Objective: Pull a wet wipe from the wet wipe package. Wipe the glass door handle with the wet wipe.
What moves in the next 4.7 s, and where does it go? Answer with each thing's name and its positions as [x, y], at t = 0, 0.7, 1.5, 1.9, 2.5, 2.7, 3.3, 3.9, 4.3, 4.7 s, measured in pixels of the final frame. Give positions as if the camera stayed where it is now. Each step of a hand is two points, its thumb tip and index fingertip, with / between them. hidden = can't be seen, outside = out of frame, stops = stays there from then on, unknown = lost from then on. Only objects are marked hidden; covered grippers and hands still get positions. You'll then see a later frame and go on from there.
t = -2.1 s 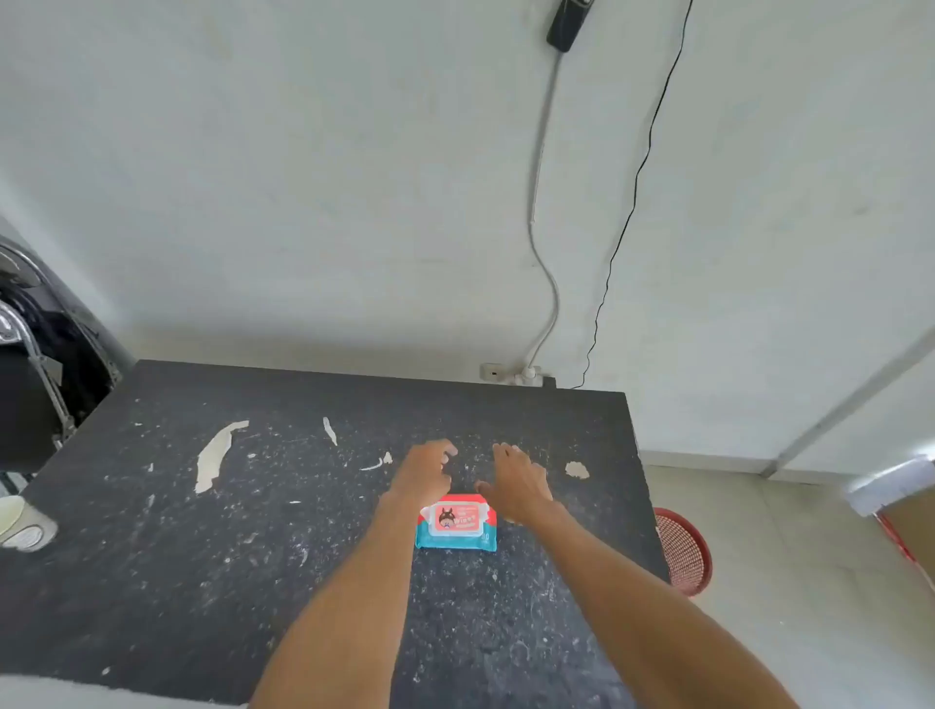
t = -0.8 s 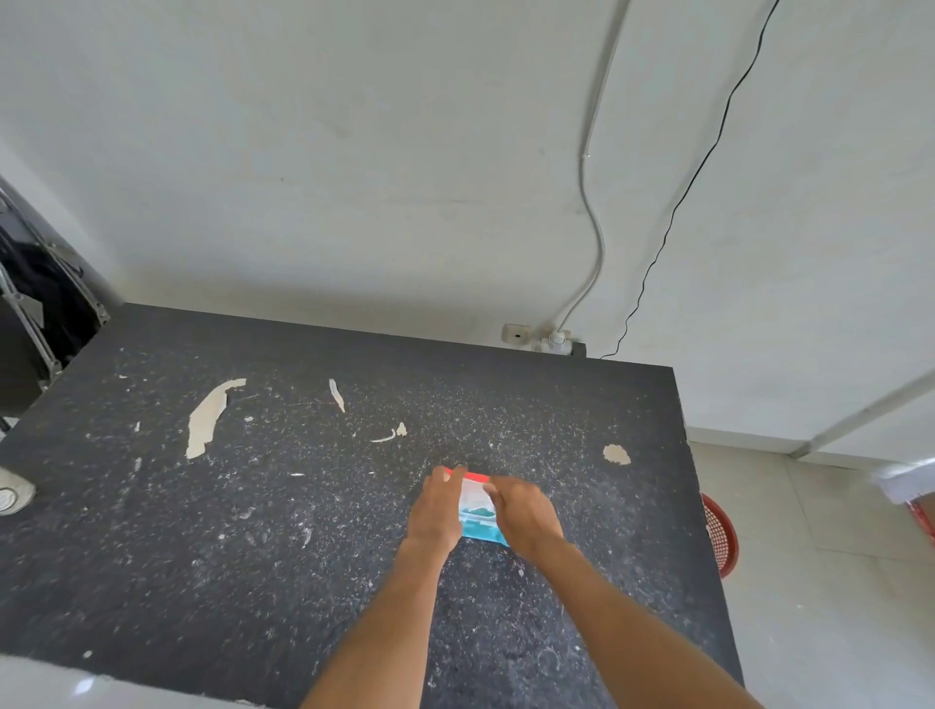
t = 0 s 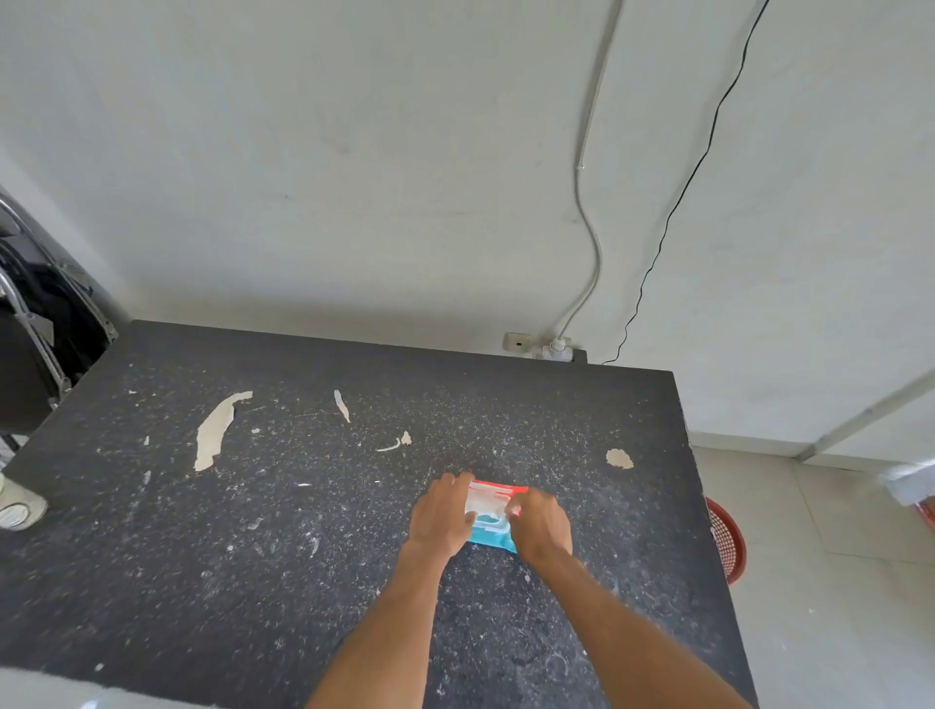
red and blue wet wipe package: [489, 515] [491, 516] [478, 514] [477, 513] [490, 547] [490, 547] [490, 547] hidden hidden hidden
white wet wipe: [503, 507] [516, 500] [515, 488] [510, 488] [483, 421] [480, 370] [663, 285] outside hidden hidden
left hand: [476, 507]/[471, 468] [471, 473]/[467, 471] [473, 538]/[480, 502] [469, 552]/[480, 513] [474, 433]/[481, 441] [479, 382]/[485, 382] [656, 272]/[663, 261] outside unknown
right hand: [518, 516]/[507, 506] [538, 493]/[538, 498] [512, 513]/[507, 499] [501, 530]/[498, 512] [491, 453]/[484, 431] [477, 420]/[468, 392] [697, 276]/[690, 281] outside unknown

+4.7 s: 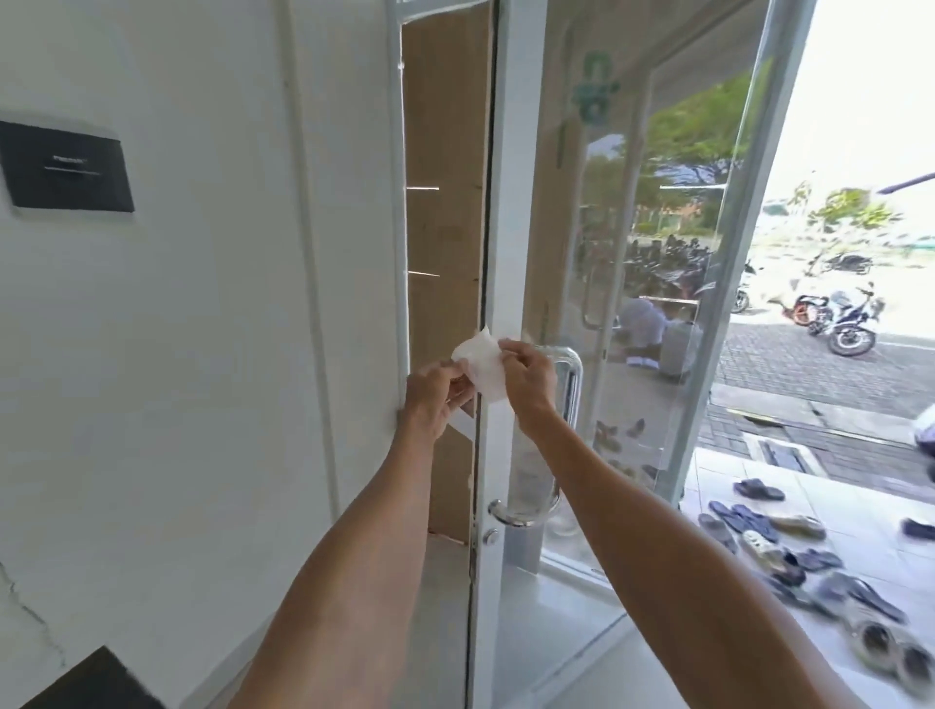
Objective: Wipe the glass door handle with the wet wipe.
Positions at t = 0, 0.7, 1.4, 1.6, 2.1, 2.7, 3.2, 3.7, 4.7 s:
white wet wipe: [482, 364] [497, 349] [513, 342] [510, 353] [500, 341] [506, 340] [514, 343] [540, 353] [509, 340]
white-framed glass door with chrome handle: [606, 351] [606, 351] [606, 351] [606, 351] [605, 335] [625, 340] [654, 330] stops
left hand: [469, 366]/[468, 365] [480, 340]/[479, 335] [488, 348]/[479, 336] [484, 362]/[485, 352] [483, 343]/[486, 335] [499, 335]/[487, 333] [500, 339]/[482, 325] [497, 339]/[484, 333] [503, 333]/[493, 324]
right hand: [509, 357]/[497, 347] [526, 339]/[519, 317] [520, 326]/[528, 324] [524, 339]/[528, 328] [515, 351]/[517, 355] [519, 351]/[517, 354] [531, 356]/[525, 359] [557, 363]/[547, 353] [528, 352]/[515, 354]

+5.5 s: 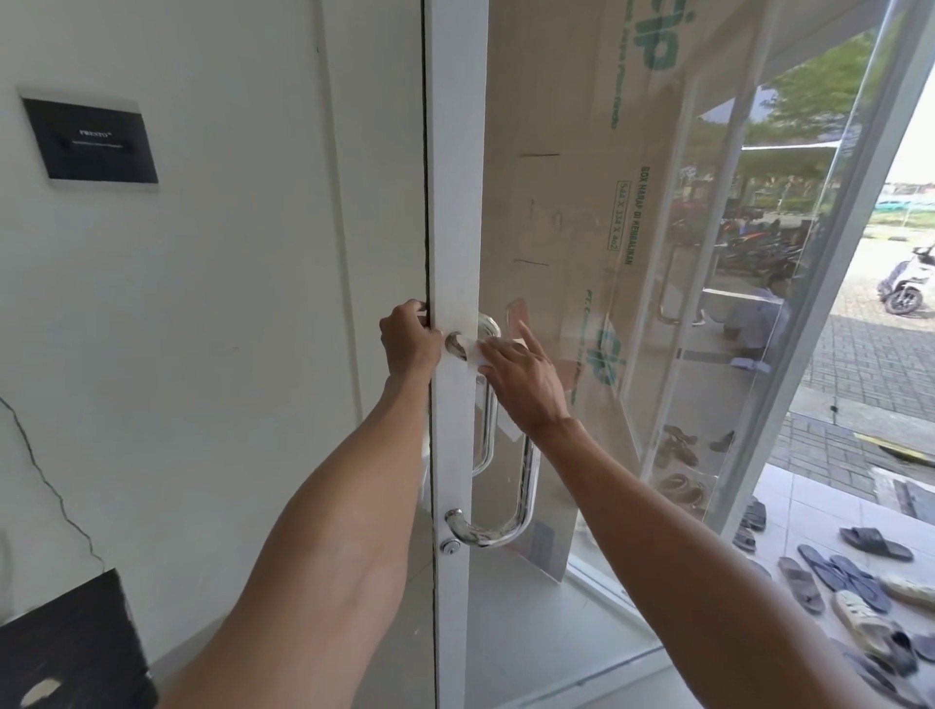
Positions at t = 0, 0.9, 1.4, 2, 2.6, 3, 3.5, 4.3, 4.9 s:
white wet wipe: [476, 354] [504, 351] [516, 352] [525, 360] [531, 387] [529, 362] [535, 376] [531, 376] [522, 374]
white-framed glass door with chrome handle: [625, 342] [624, 345] [625, 346] [620, 345] [622, 346] [621, 349] [620, 348] [615, 345] [607, 342]
left hand: [436, 332]/[431, 315] [448, 343]/[435, 305] [465, 363]/[477, 344] [463, 361]/[474, 347] [464, 364]/[476, 350] [461, 364]/[476, 348] [462, 362]/[475, 345] [459, 361]/[472, 343] [455, 352]/[469, 338]
right hand: [494, 370]/[485, 350] [520, 368]/[523, 344] [528, 375]/[533, 349] [525, 379]/[536, 363] [527, 390]/[536, 387] [523, 372]/[534, 362] [532, 379]/[533, 381] [529, 379]/[533, 376] [520, 369]/[521, 379]

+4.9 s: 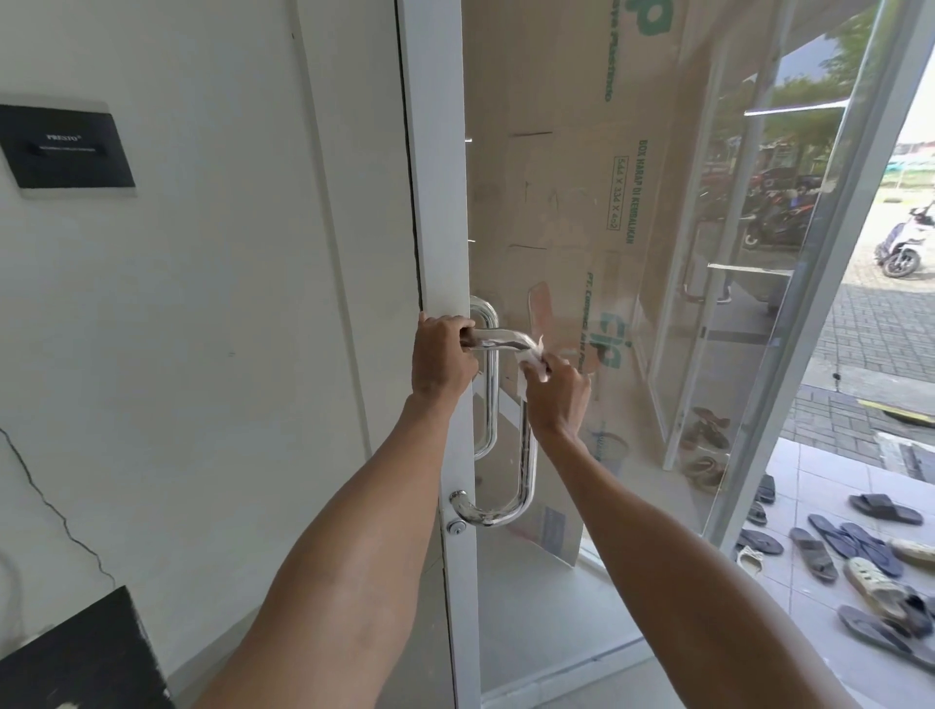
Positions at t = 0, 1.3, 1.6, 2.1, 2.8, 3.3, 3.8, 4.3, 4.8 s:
white wet wipe: [532, 367] [519, 406] [525, 415] [528, 387] [518, 423] [520, 379] [524, 439] [512, 424] [531, 379]
white-framed glass door with chrome handle: [621, 329] [618, 333] [630, 330] [638, 332] [635, 325] [635, 323] [637, 322] stops
right hand: [530, 361]/[530, 371] [513, 399]/[523, 408] [516, 414]/[523, 423] [521, 387]/[529, 399] [511, 414]/[520, 421] [507, 379]/[520, 387] [520, 417]/[516, 418] [538, 374]/[504, 387] [545, 324]/[517, 373]

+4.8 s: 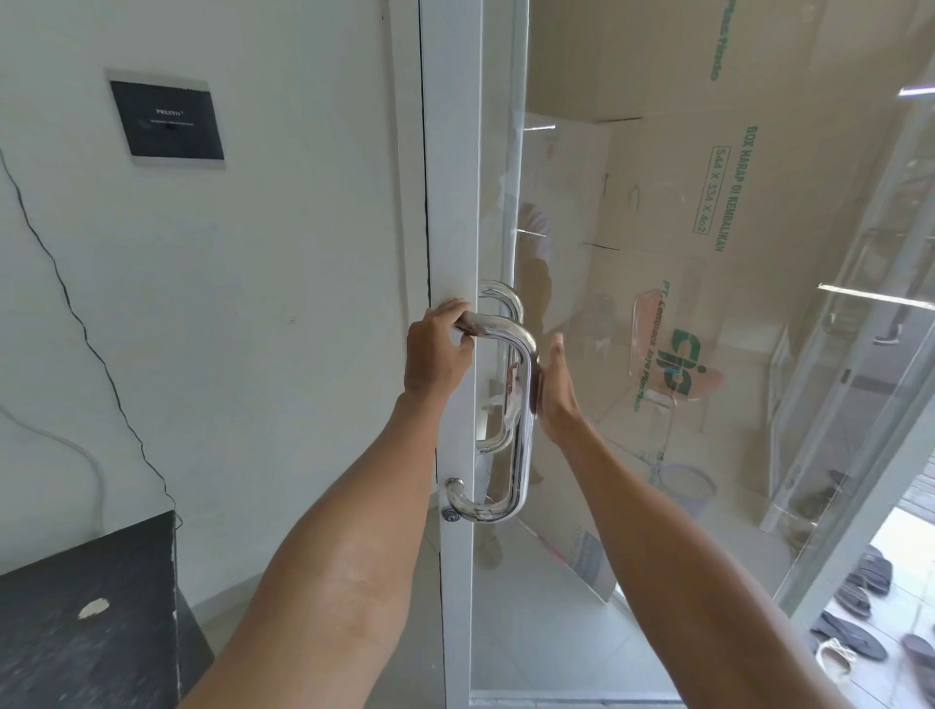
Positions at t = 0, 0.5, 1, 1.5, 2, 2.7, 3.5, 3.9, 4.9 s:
white wet wipe: [532, 389] [534, 437] [526, 424] [525, 368] [519, 410] [521, 425] [527, 402] [526, 435] [524, 460]
left hand: [465, 338]/[471, 312] [465, 337]/[471, 311] [458, 340]/[469, 321] [462, 337]/[468, 310] [469, 405]/[475, 393] [536, 431]/[516, 410] [527, 400]/[518, 402] [524, 438]/[516, 445] [524, 465]/[515, 468]
right hand: [557, 329]/[517, 380] [545, 409]/[513, 417] [518, 434]/[526, 427] [509, 364]/[527, 366] [504, 398]/[527, 391] [500, 391]/[533, 401] [507, 347]/[521, 359] stops

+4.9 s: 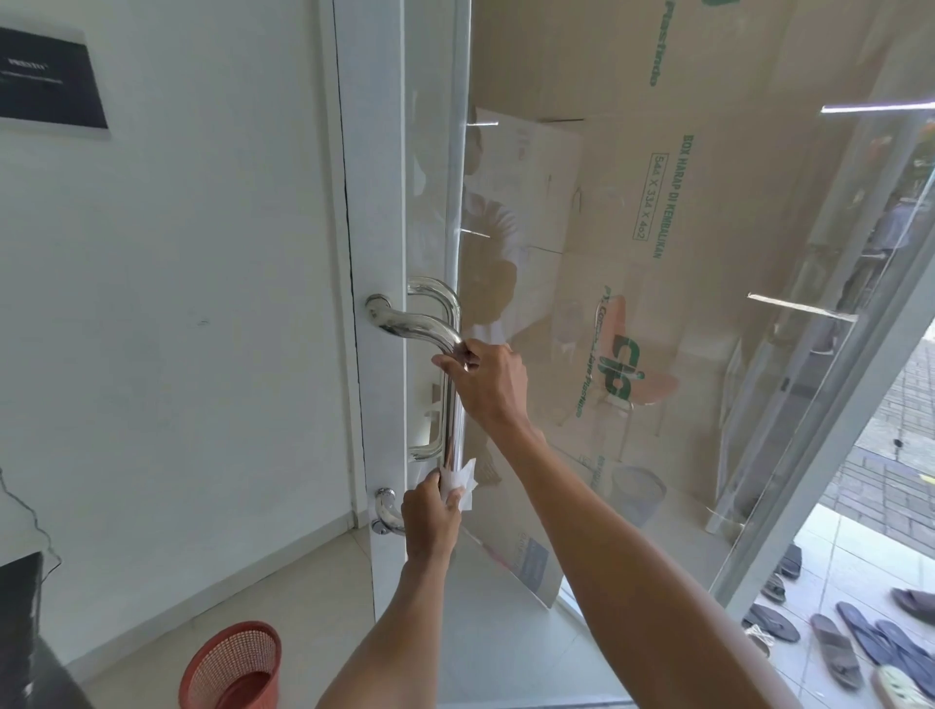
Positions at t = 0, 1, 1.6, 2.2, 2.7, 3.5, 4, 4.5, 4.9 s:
white wet wipe: [459, 484] [434, 519] [431, 525] [417, 528] [408, 526] [401, 511] [403, 511] [398, 514] [382, 500]
white-framed glass door with chrome handle: [609, 341] [607, 342] [610, 342] [601, 341] [584, 344] stops
left hand: [459, 489]/[449, 493] [430, 541]/[426, 507] [432, 563]/[419, 504] [415, 561]/[413, 505] [404, 561]/[407, 504] [403, 549]/[404, 491] [403, 549]/[405, 490] [402, 560]/[406, 496] [395, 542]/[391, 485]
right hand: [436, 354]/[456, 367] [436, 352]/[458, 365] [434, 353]/[456, 366] [436, 359]/[455, 374] [436, 361]/[452, 373] [435, 363]/[452, 373] [445, 542]/[462, 538] [429, 465]/[448, 458] [433, 472]/[450, 465]

